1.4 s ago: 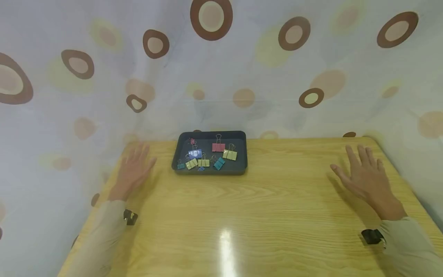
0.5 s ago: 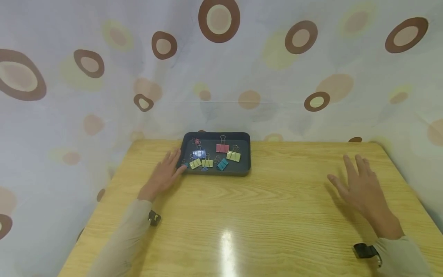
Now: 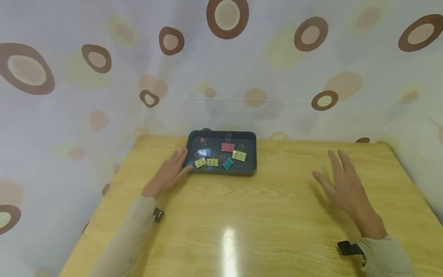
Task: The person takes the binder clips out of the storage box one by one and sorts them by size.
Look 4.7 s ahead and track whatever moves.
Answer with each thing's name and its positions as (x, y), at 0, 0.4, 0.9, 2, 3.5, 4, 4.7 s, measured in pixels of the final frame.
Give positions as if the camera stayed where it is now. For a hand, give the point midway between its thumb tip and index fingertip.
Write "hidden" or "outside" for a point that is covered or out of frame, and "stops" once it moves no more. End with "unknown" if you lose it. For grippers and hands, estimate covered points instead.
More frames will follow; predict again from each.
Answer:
dark gray storage tray: (220, 152) (224, 161) (225, 166) stops
large yellow binder clip: (239, 155) (239, 155) (239, 155) (242, 170) (281, 149) (293, 152) (292, 155)
left hand: (196, 157) (198, 165) (198, 171) stops
right hand: (324, 161) (294, 157) (257, 161) (248, 171) (292, 147) (301, 150) (301, 151)

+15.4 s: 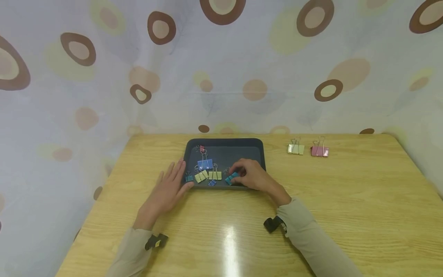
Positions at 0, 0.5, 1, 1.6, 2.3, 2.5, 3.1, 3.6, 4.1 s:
medium teal binder clip: (232, 178) (239, 167) (260, 166) (282, 166) (296, 166) (296, 167) (296, 168) (296, 168) hidden
right hand: (235, 177) (243, 165) (265, 165) (286, 164) (300, 164) (299, 165) (302, 162) (295, 154) (267, 156)

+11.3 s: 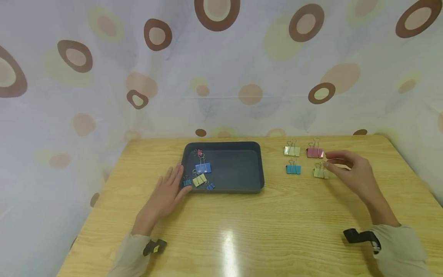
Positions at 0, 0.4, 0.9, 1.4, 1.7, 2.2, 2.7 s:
right hand: (326, 159) (311, 162) (284, 167) (260, 168) (243, 166) (227, 164) (215, 164)

